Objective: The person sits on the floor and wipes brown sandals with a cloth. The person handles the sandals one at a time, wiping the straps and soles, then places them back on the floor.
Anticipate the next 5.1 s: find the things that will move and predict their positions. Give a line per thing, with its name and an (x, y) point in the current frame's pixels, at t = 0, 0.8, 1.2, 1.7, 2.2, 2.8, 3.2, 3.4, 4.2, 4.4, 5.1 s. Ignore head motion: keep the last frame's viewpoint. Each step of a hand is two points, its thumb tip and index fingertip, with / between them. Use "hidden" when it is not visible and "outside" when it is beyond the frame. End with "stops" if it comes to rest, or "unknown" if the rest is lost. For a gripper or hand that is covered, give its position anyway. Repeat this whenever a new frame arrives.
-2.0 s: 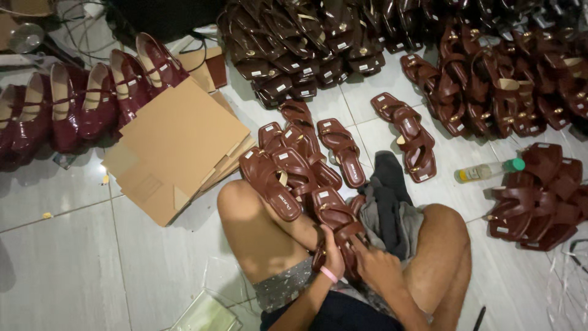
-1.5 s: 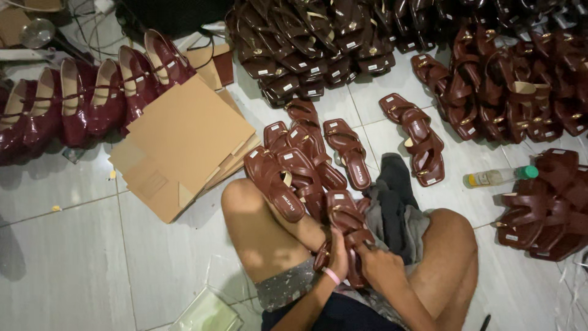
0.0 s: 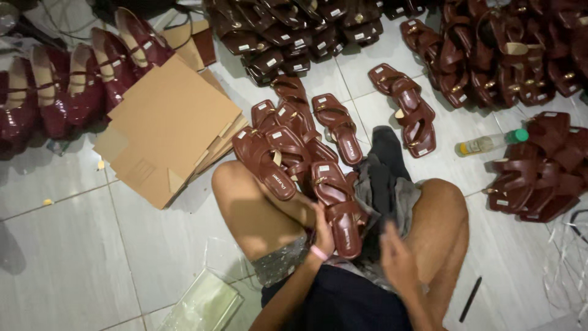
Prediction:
brown sandal with gold ornament: (336, 209) (266, 230) stops
brown sandal with gold ornament: hidden (343, 226) (332, 192) stops
grey and black cloth: (382, 208) (381, 186) (380, 200) (381, 198) (378, 195) stops
left hand: (311, 198)/(337, 187) (346, 266)/(336, 246) (327, 166)/(298, 146) (336, 202)/(332, 170) (336, 198)/(340, 169) (337, 212)/(336, 170) (334, 223)/(333, 172) (334, 214)/(330, 164) (333, 224)/(326, 169) (335, 218)/(324, 177) (343, 235)/(324, 189)
right hand: (380, 234)/(386, 218) (360, 208)/(363, 174) (338, 215)/(355, 191) (341, 198)/(355, 168) (345, 223)/(338, 198) (337, 215)/(331, 191) (331, 209)/(327, 194) (329, 205)/(327, 197) (345, 222)/(332, 199) (354, 228)/(338, 201) (338, 220)/(327, 190)

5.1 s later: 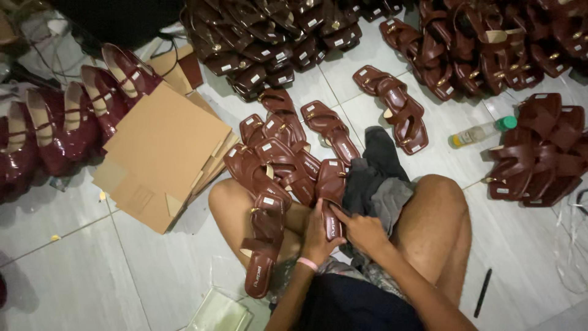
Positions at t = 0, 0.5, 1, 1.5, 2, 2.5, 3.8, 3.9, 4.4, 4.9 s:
brown sandal with gold ornament: (331, 200) (334, 198) (352, 205) (350, 209) (333, 200) (340, 193) (355, 196) (354, 197) (363, 205) (372, 210)
grey and black cloth: (375, 195) (375, 199) (388, 196) (394, 196) (386, 195) (388, 202) (397, 207) (392, 207) (394, 198) (396, 193)
left hand: (348, 239)/(323, 195) (337, 191)/(332, 180) (338, 213)/(342, 194) (329, 225)/(339, 203) (324, 212)/(318, 190) (338, 213)/(325, 184) (356, 239)/(342, 193) (356, 240)/(340, 194) (355, 250)/(352, 198) (363, 252)/(367, 199)
right hand: (341, 225)/(326, 196) (378, 205)/(373, 186) (399, 222)/(375, 205) (404, 222)/(375, 203) (417, 217)/(395, 192) (376, 244)/(373, 227) (378, 238)/(370, 217) (377, 244)/(362, 224) (388, 237)/(371, 214) (395, 244)/(377, 221)

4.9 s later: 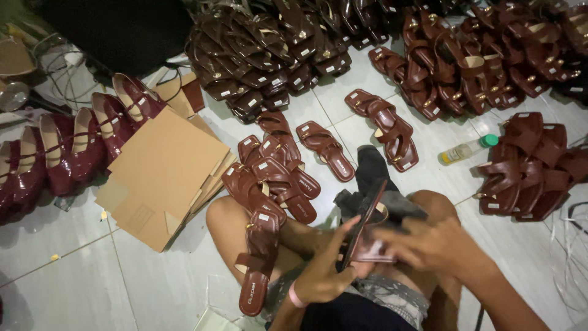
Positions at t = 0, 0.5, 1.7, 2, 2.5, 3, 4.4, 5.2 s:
brown sandal with gold ornament: (364, 226) (370, 222) (331, 222) (339, 218) (357, 227) (368, 241) (361, 233) (349, 234)
grey and black cloth: (388, 210) (424, 207) (405, 188) (409, 189) (415, 188) (399, 186) (373, 217) (390, 227)
small plastic bottle with green cap: (468, 150) (468, 150) (472, 160) (490, 156) (513, 159) (460, 151) stops
left hand: (356, 269)/(358, 215) (356, 262)/(359, 213) (335, 245)/(332, 226) (343, 190)/(325, 187) (355, 199)/(355, 210) (348, 230)/(355, 233) (362, 308)/(373, 236) (388, 329)/(379, 255)
right hand: (389, 261)/(371, 238) (479, 163)/(488, 149) (492, 139)/(534, 139) (540, 151)/(547, 160) (553, 161)/(528, 150) (464, 132)/(491, 121) (383, 260)/(381, 241) (379, 266)/(368, 254)

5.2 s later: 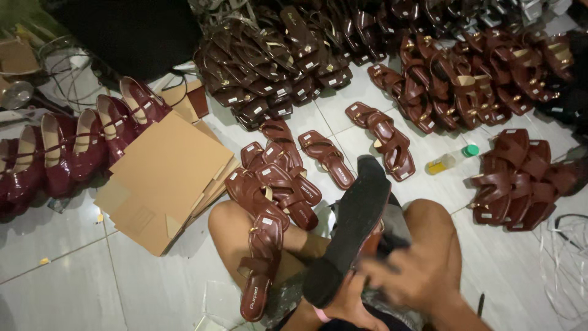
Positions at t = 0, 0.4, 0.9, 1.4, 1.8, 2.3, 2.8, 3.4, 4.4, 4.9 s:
brown sandal with gold ornament: (349, 239) (349, 241) (358, 226) (362, 219) (362, 209) (366, 216) (355, 219) (363, 226) (363, 233) (357, 239)
grey and black cloth: (390, 232) (392, 232) (383, 239) (384, 243) (379, 240) (374, 251) (378, 233) (391, 231) (380, 236) (388, 235)
left hand: outside/(379, 260) (379, 315)/(370, 254) (285, 287)/(354, 227) (272, 270)/(345, 214) (264, 239)/(336, 204) (281, 238)/(325, 212) (282, 238)/(338, 214) (333, 254)/(353, 220) (307, 259)/(365, 219) (311, 267)/(356, 232)
right hand: (379, 271)/(369, 258) (387, 267)/(383, 253) (369, 271)/(367, 247) (362, 280)/(366, 255) (356, 269)/(365, 259) (351, 270)/(358, 256) (352, 278)/(357, 264) (385, 244)/(388, 233) (369, 265)/(371, 234) (370, 264)/(372, 235)

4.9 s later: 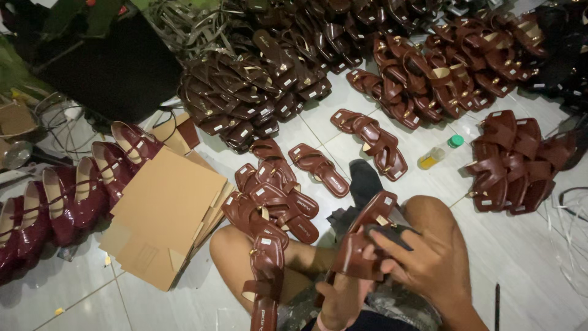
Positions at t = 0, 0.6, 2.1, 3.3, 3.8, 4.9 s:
brown sandal with gold ornament: (358, 245) (358, 249) (361, 255) (396, 236) (408, 245) (377, 264)
grey and black cloth: (387, 236) (389, 238) (370, 224) (392, 196) (400, 195) (411, 218)
small plastic bottle with green cap: (440, 153) (440, 153) (440, 153) (443, 154) (501, 168) (450, 168)
left hand: (316, 280)/(357, 237) (323, 287)/(358, 246) (309, 282)/(363, 243) (339, 226)/(407, 215) (313, 224)/(401, 218) (345, 227)/(395, 234)
right hand: (374, 268)/(372, 239) (377, 273)/(375, 246) (390, 275)/(389, 250) (434, 139)/(456, 129) (536, 171)/(506, 150) (472, 247)/(477, 243)

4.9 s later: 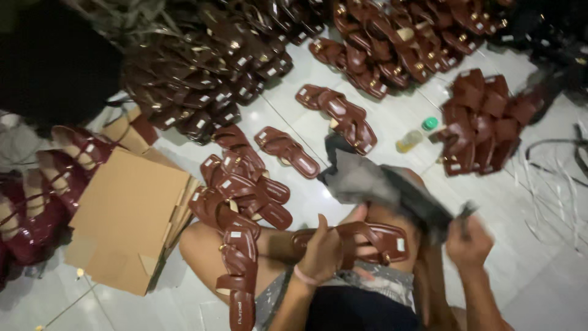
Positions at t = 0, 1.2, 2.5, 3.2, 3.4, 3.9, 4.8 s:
brown sandal with gold ornament: (352, 244) (352, 248) (345, 230) (323, 227) (324, 225) (314, 225) (307, 227)
grey and black cloth: (386, 190) (371, 206) (359, 197) (374, 208) (365, 216) (367, 212) (354, 204)
left hand: (316, 212)/(369, 210) (339, 245)/(370, 231) (296, 252)/(342, 207) (269, 287)/(312, 212) (251, 275)/(308, 207) (248, 289)/(298, 211) (234, 252)/(284, 207)
right hand: (446, 213)/(450, 209) (380, 267)/(377, 244) (393, 252)/(403, 243) (351, 243)/(355, 223) (336, 247)/(341, 224) (354, 233)/(362, 212) (340, 233)/(355, 217)

